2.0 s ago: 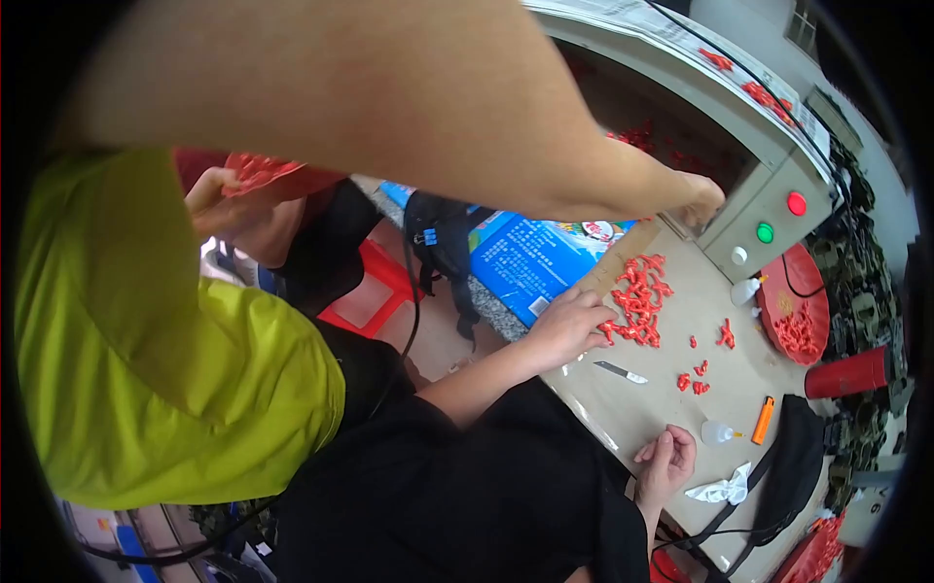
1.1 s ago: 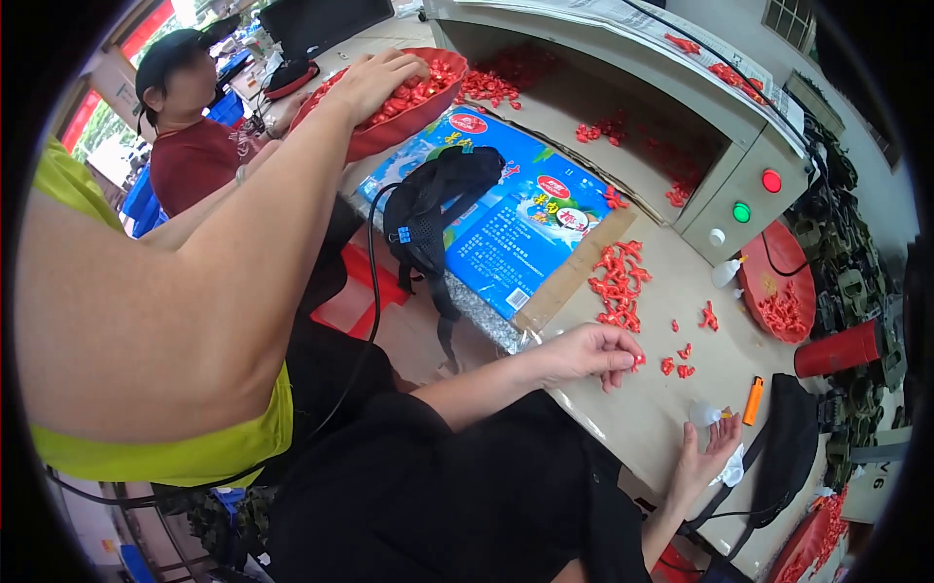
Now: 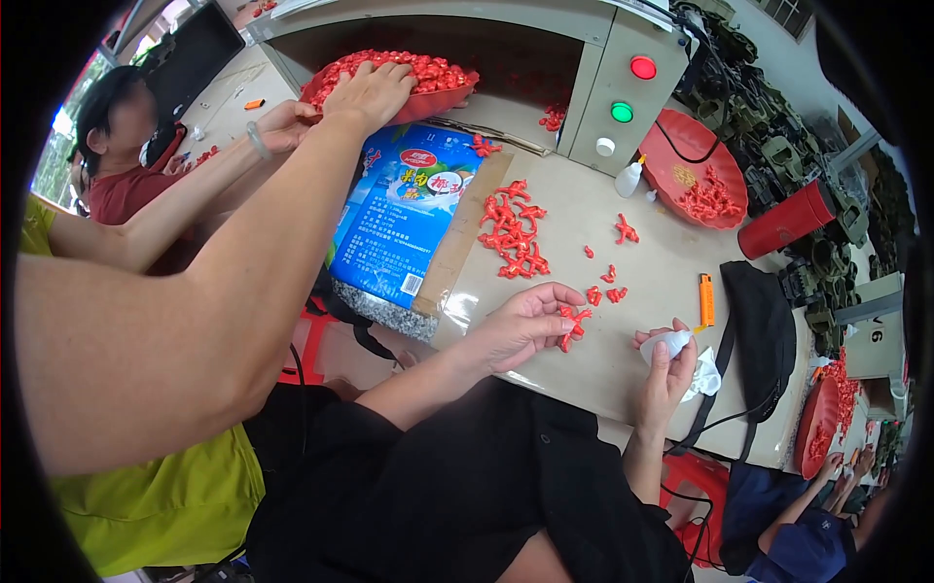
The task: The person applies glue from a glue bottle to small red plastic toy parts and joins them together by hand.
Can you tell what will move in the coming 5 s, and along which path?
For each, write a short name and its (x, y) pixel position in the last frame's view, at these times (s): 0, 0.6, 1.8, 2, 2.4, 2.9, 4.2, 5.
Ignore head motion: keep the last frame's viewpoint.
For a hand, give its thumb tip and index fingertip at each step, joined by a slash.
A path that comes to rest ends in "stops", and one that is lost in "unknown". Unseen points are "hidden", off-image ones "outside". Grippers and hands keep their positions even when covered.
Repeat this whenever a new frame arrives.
white glue bottle with yellow nozzle: (667, 344) (656, 345) (649, 337) (639, 331) (644, 330) (648, 340) (644, 335) (628, 353)
red plastic toy body: (572, 325) (569, 299) (581, 331) (592, 339) (583, 327) (583, 322) (569, 319) (565, 321)
left hand: (573, 325)/(583, 305) (572, 303)/(577, 278) (584, 342)/(586, 325) (588, 356)/(594, 337) (582, 341)/(584, 329) (579, 337)/(587, 311) (568, 330)/(575, 310) (565, 329)/(564, 313)
right hand: (661, 345)/(675, 322) (647, 350)/(671, 332) (667, 342)/(655, 324) (657, 334)/(642, 316) (660, 336)/(648, 316) (660, 343)/(652, 329) (661, 337)/(648, 320) (619, 358)/(633, 343)

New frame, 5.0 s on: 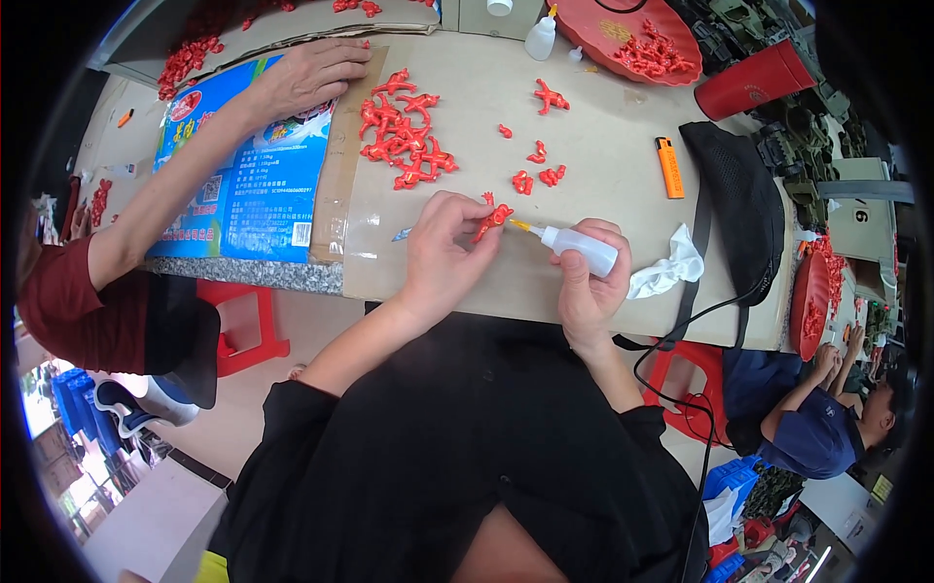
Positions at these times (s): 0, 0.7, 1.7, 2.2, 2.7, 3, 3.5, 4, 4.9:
white glue bottle with yellow nozzle: (579, 249) (573, 249) (571, 249) (571, 250) (571, 252) (571, 254) (593, 239) (592, 229) (575, 245)
red plastic toy body: (493, 220) (495, 221) (494, 221) (494, 222) (493, 221) (493, 220) (493, 220) (483, 227) (477, 237)
left hand: (496, 229)/(489, 212) (498, 230)/(488, 213) (497, 229)/(489, 214) (497, 228)/(489, 213) (496, 229)/(487, 212) (494, 228)/(485, 211) (494, 228)/(491, 209) (473, 220)/(497, 195) (474, 220)/(512, 202)

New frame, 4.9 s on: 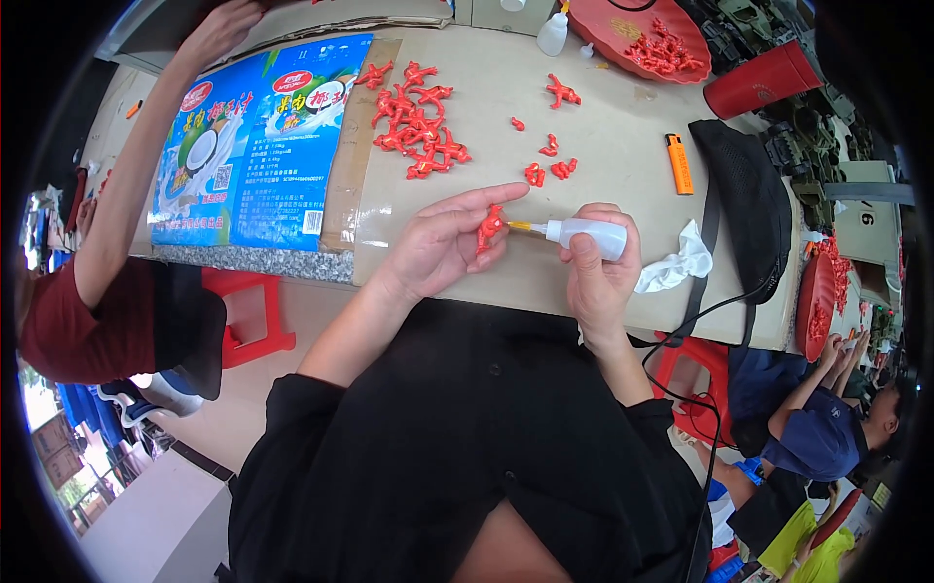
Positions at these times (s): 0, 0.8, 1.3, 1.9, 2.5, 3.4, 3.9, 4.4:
white glue bottle with yellow nozzle: (587, 236) (586, 240) (637, 209) stops
red plastic toy body: (489, 227) (491, 226) (495, 225) (502, 225) (496, 231) (506, 239) stops
small red plastic toy part: (539, 176) (539, 176) (539, 176) (539, 176) (538, 180) (541, 239) (528, 250) (525, 249)
left hand: (487, 210)/(524, 194) (488, 210)/(521, 190) (485, 209)/(503, 197) (490, 222)/(506, 201) (482, 233)/(491, 222) (502, 246)/(508, 229) stops
right hand: (576, 239)/(590, 223) (575, 242)/(589, 226) (639, 212)/(655, 192) (634, 218)/(653, 202) (547, 196)/(551, 180) (556, 241)/(545, 234) (542, 254)/(538, 248) (537, 254)/(534, 251)

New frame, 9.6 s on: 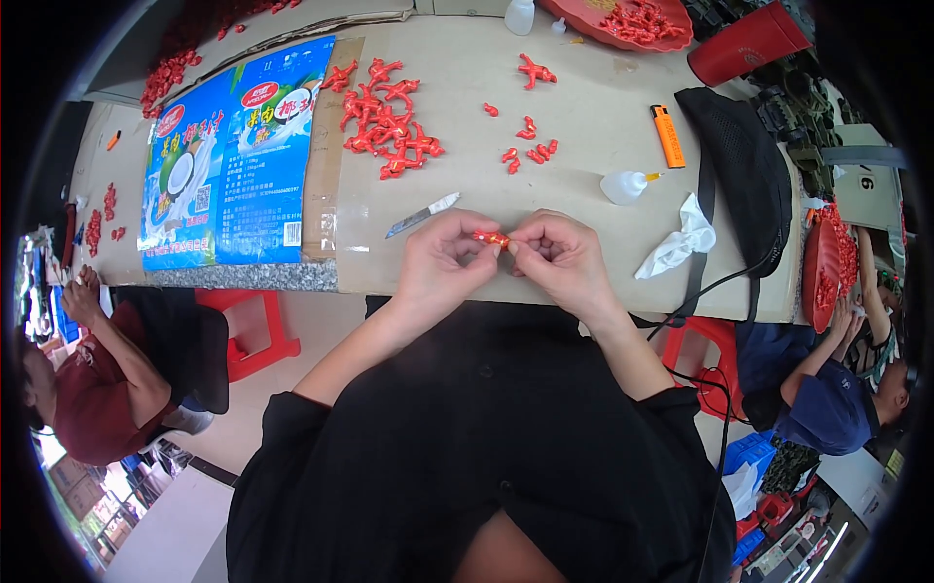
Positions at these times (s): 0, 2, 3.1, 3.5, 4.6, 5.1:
red plastic toy body: hidden (498, 234) (494, 226) (472, 226) stops
small red plastic toy part: hidden (509, 242) (509, 233) (483, 236) stops

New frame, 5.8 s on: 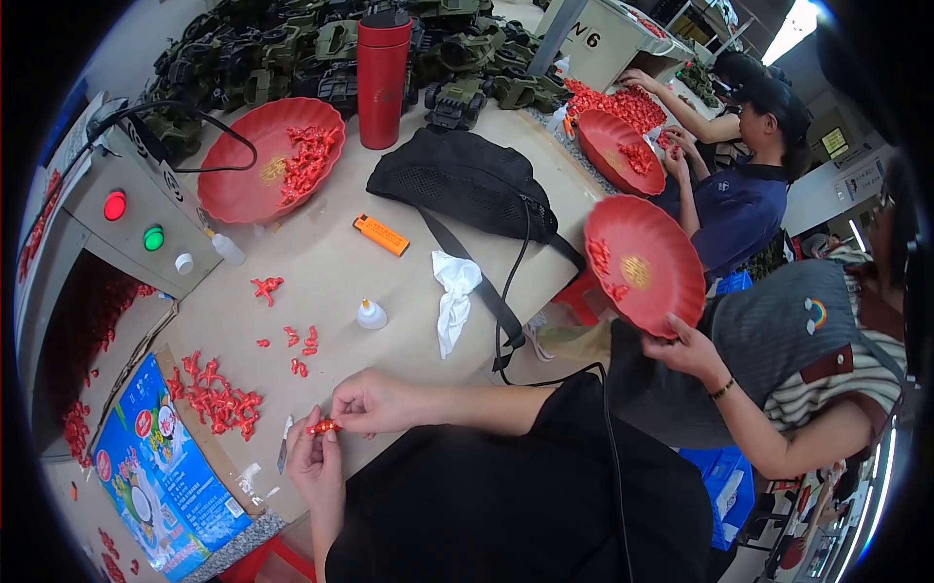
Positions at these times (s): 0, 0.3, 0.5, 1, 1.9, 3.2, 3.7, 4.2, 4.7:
white glue bottle with yellow nozzle: (372, 315) (372, 315) (372, 315) (372, 315) (372, 315) (373, 316) (373, 321) (388, 312) (380, 334)
red plastic toy body: (321, 427) (322, 427) (322, 432) (335, 420) (330, 422) (273, 340) (274, 180) hidden hidden
small red plastic toy part: (333, 426) (333, 426) (333, 430) (345, 417) (338, 417) (284, 335) hidden hidden hidden
left hand: (330, 432)/(316, 408) (331, 433)/(316, 409) (329, 438)/(316, 415) (343, 428)/(332, 403) (338, 432)/(330, 423) (272, 349)/(263, 326) (283, 193)/(270, 173) (235, 419)/(228, 405) (260, 423)/(240, 410)
right hand: (341, 427)/(344, 429) (342, 427)/(345, 429) (340, 430)/(343, 434) (351, 415)/(354, 417) (353, 417)/(348, 413) (377, 341)/(379, 296) (383, 334)/(377, 309) (396, 319)/(394, 289) (393, 334)/(383, 297)

